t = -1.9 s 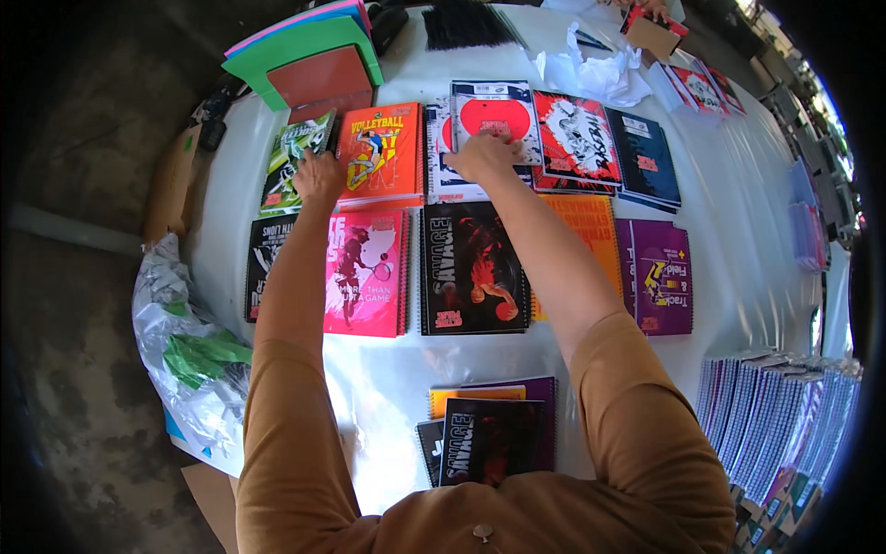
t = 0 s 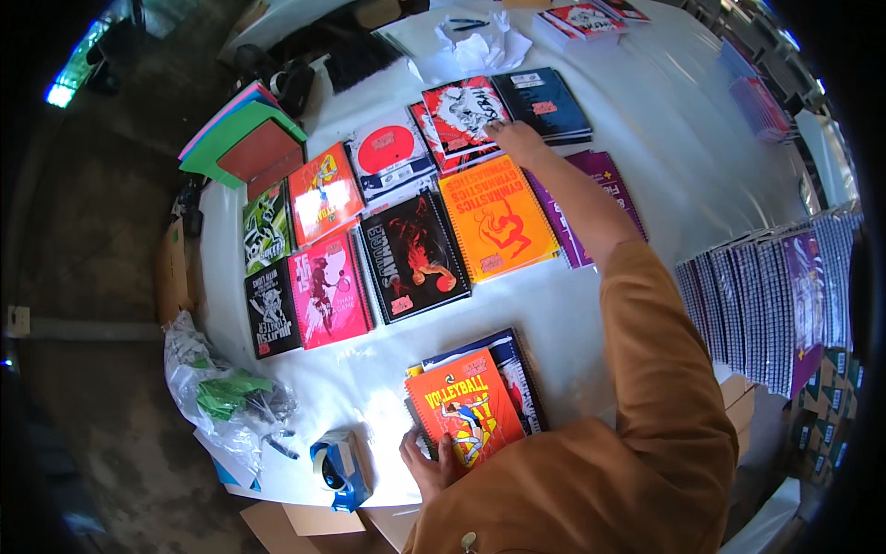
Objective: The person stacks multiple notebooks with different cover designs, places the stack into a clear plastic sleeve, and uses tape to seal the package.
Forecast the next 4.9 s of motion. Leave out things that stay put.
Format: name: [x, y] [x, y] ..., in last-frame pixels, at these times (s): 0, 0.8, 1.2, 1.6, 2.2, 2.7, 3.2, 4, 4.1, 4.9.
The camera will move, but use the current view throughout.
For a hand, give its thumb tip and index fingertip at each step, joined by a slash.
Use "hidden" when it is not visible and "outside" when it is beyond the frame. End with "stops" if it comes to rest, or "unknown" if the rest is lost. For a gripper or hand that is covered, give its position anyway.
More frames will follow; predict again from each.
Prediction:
stack of assorted spiral notebooks: [471, 402] [468, 401] [488, 437] [469, 393] [471, 427] [468, 431] [466, 436] [483, 404] [493, 398] [487, 406]
red and white baseball notebook: [468, 114] [454, 416] [496, 447] [498, 395] hidden hidden hidden hidden hidden hidden
dark blue spiral notebook: [543, 102] [568, 144] [464, 387] [457, 417] [482, 451] [479, 460] [478, 460] [481, 407] [491, 401] [486, 406]
left hand: [448, 439]/[416, 432] [503, 442]/[491, 401] [436, 426]/[431, 381] [421, 421]/[396, 401] [439, 437]/[430, 405] [446, 447]/[408, 428] [468, 441]/[447, 420] [473, 445]/[465, 428] [476, 432]/[472, 430] [433, 435]/[429, 404]
right hand: [508, 141]/[489, 131] [573, 178]/[559, 161] [456, 408]/[454, 350] [484, 365]/[507, 344] [480, 442]/[492, 393] [497, 472]/[508, 400] [511, 482]/[517, 417] [511, 430]/[526, 411] [512, 421]/[528, 414] [538, 383]/[538, 354]

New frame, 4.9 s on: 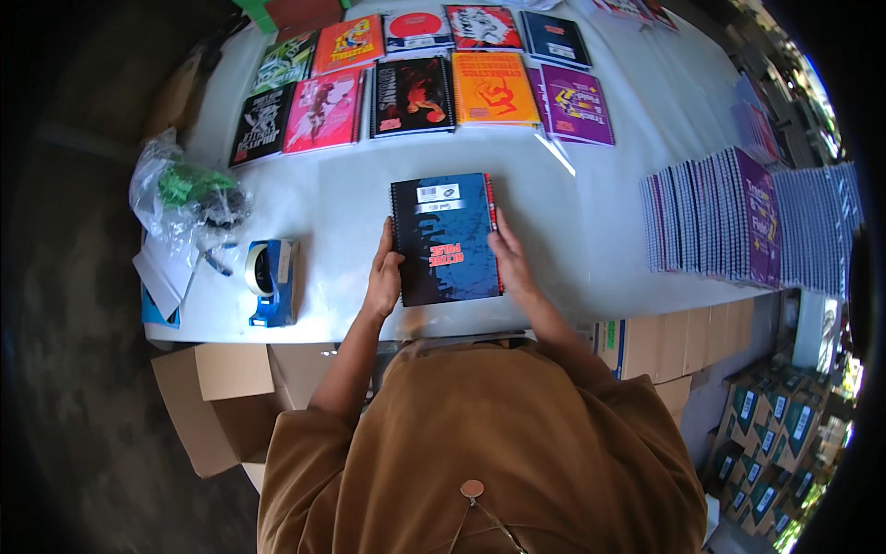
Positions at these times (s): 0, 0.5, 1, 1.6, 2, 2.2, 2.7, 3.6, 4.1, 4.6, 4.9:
clear plastic wrapping sheet: hidden [451, 234] [449, 232] [443, 236] [446, 237] [452, 239] [451, 233] [444, 243] [437, 249] [446, 243] [446, 248]
left hand: [385, 246]/[388, 224] [369, 254]/[350, 245] [341, 235]/[332, 237] [329, 235]/[322, 231] [358, 256]/[347, 243] [359, 277]/[355, 273] [435, 265]/[423, 273] [439, 253]/[431, 216] [317, 269]/[295, 255] [444, 236]/[427, 201] [448, 248]/[434, 203]
right hand: [498, 233]/[503, 213] [539, 245]/[544, 238] [561, 224]/[558, 225] [554, 217]/[556, 206] [576, 206]/[563, 214] [560, 215]/[556, 221] [486, 229]/[489, 247] [455, 245]/[465, 254] [454, 246]/[466, 255] [463, 246]/[467, 252] [443, 250]/[453, 249]

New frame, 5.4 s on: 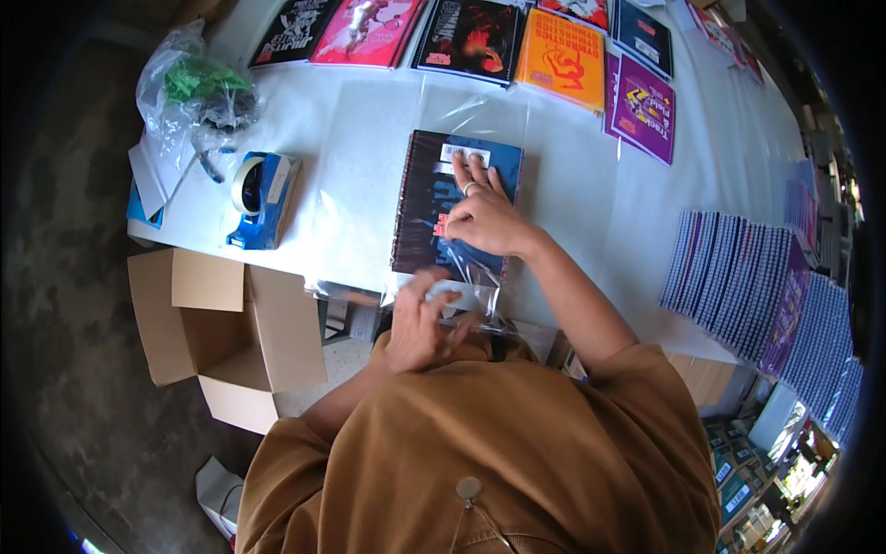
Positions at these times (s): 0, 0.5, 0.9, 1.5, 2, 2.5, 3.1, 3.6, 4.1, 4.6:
stack of assorted spiral notebooks: [457, 208] [465, 204] [468, 202] [463, 203] [453, 205] [465, 201] [471, 176] [465, 172] [477, 184] [464, 177]
clear plastic wrapping sheet: [457, 208] [463, 209] [462, 207] [461, 208] [452, 210] [465, 208] [474, 168] [467, 166] [476, 183] [463, 176]
left hand: [469, 324]/[471, 290] [248, 248]/[239, 234] [256, 211]/[258, 222] [219, 265]/[230, 271] [451, 186]/[421, 187] [420, 168]/[406, 148] [424, 192]/[415, 162] [510, 235]/[481, 151] [459, 94]/[442, 34] [459, 189]/[478, 183]
right hand: [452, 226]/[456, 231] [460, 227]/[452, 198] [465, 223]/[466, 153] [462, 225]/[465, 154] [452, 224]/[463, 140] [489, 188]/[524, 152] [515, 157]/[544, 134] [520, 158]/[550, 136] [470, 205]/[472, 167] [491, 194]/[501, 172]

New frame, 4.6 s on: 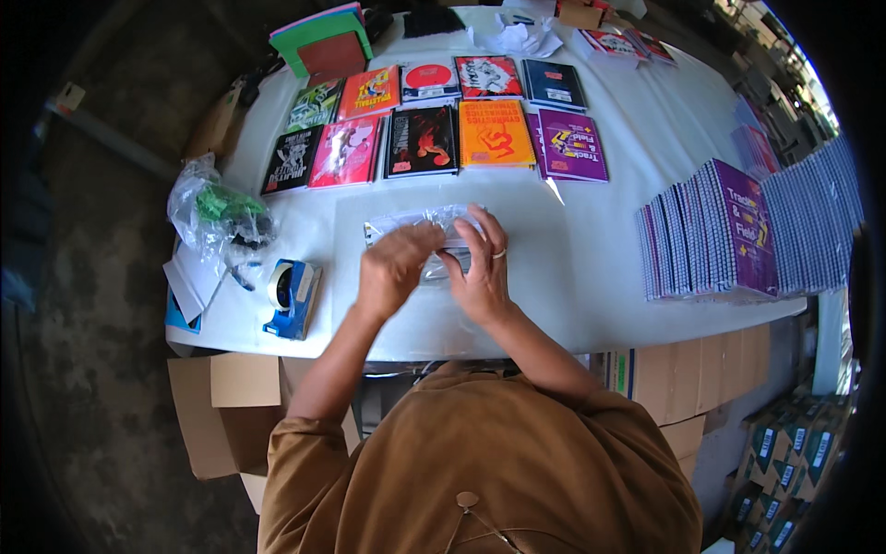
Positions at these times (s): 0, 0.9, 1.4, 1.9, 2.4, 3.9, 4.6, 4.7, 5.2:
stack of assorted spiral notebooks: [426, 238] [433, 241] [427, 241] [424, 238] [404, 259] [400, 263] [404, 247] stops
clear plastic wrapping sheet: [426, 238] [436, 244] [432, 244] [427, 239] [408, 248] [399, 248] [408, 237] [410, 232] [411, 245]
left hand: [428, 251]/[438, 241] [267, 340]/[280, 342] [428, 257]/[439, 286] [482, 309]/[491, 317] [386, 238]/[368, 243] [355, 239]/[336, 235] [389, 269]/[386, 251] [409, 267]/[405, 246] [344, 197]/[348, 171]
right hand: [450, 246]/[447, 226] [465, 246]/[462, 252] [456, 253]/[444, 243] [401, 257]/[401, 204] [421, 239]/[430, 212] [389, 225]/[405, 202] [398, 242]/[397, 192] [441, 238]/[467, 191] [418, 273]/[414, 241]

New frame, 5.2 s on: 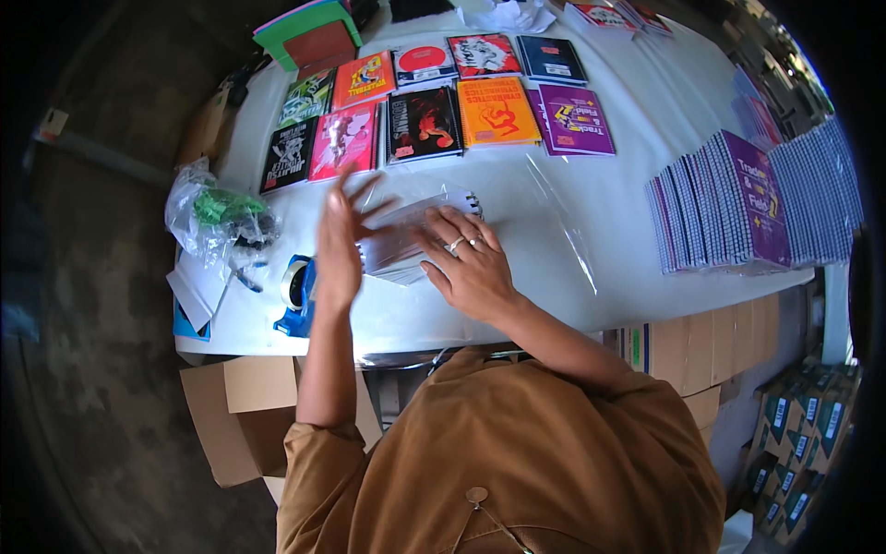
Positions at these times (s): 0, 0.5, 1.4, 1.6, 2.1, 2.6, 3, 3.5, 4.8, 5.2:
stack of assorted spiral notebooks: [419, 235] [414, 229] [418, 232] [419, 232] [419, 231] [415, 233] [430, 252] [788, 190] [764, 179] [764, 179]
clear plastic wrapping sheet: [419, 233] [414, 229] [420, 232] [420, 232] [420, 231] [415, 233] [429, 252] [789, 201] hidden hidden
left hand: [345, 189]/[346, 162] [420, 244]/[424, 232] [287, 315]/[295, 316] [272, 335]/[285, 341] [352, 259]/[376, 280] [425, 262]/[414, 294] [393, 293]/[368, 249] [714, 132]/[755, 105] [341, 319]/[301, 241] [406, 287]/[381, 259]
right hand: [430, 261]/[422, 228] [437, 248]/[432, 230] [442, 239]/[447, 249] [443, 238]/[448, 248] [439, 241]/[448, 249] [438, 265]/[416, 230] [430, 284]/[413, 228] [784, 266]/[813, 236] unknown

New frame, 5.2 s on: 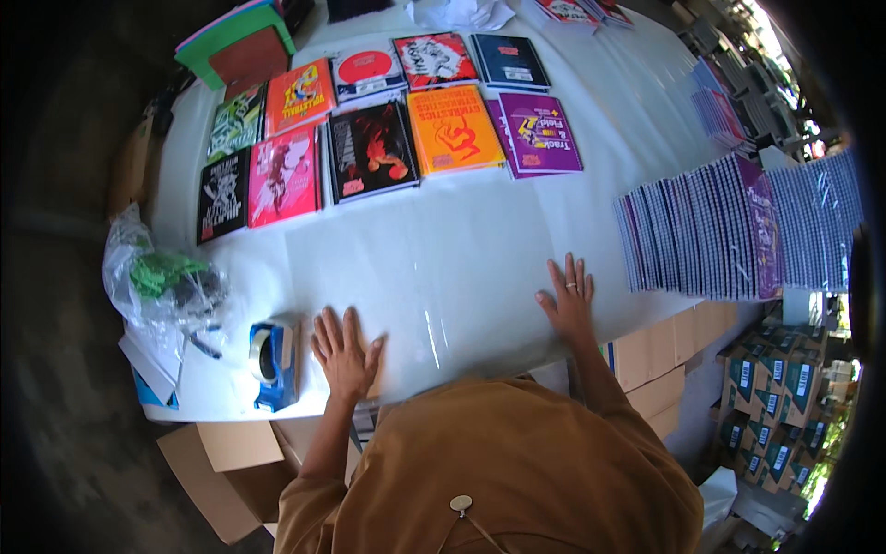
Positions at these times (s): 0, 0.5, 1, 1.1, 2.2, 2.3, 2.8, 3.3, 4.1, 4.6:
purple track and field notebook: [540, 133] [533, 132] [419, 279] [416, 299] [438, 365] [438, 365] [438, 365] [438, 365] hidden hidden
black Savage basketball notebook: [371, 150] [367, 154] [308, 92] [280, 143] [374, 306] [374, 306] [374, 306] hidden hidden hidden
orange gymnastics notebook: [454, 129] [454, 129] [454, 129] [454, 129] [419, 293] [418, 300] [449, 289] [446, 292] hidden hidden
pink tennis notebook: [285, 175] [285, 175] [285, 175] [285, 175] [247, 147] [300, 197] [388, 307] stops
black jiu-jitsu notebook: [223, 195] [223, 195] [223, 195] hidden hidden hidden [220, 203] [376, 282] [421, 308] [421, 308]
green sports notebook: [235, 125] [235, 125] [235, 125] [235, 125] [235, 125] [235, 125] [235, 125] [235, 125] [238, 126] [295, 96]
left hand: [377, 339]/[345, 311] [405, 154]/[367, 140] [292, 155]/[292, 152] [293, 192]/[296, 182] [247, 182]/[246, 183] [290, 246]/[294, 249] [250, 202]/[231, 200] [403, 328]/[378, 293] [237, 146]/[204, 147] [295, 109]/[277, 115]
right hand: [541, 292]/[556, 261] [554, 128]/[570, 127] [476, 284]/[470, 283] [461, 300]/[454, 300] [449, 288]/[462, 282] [451, 294]/[468, 294] [449, 295]/[479, 303] [454, 276]/[459, 278] [389, 86]/[411, 64] [371, 102]/[409, 63]

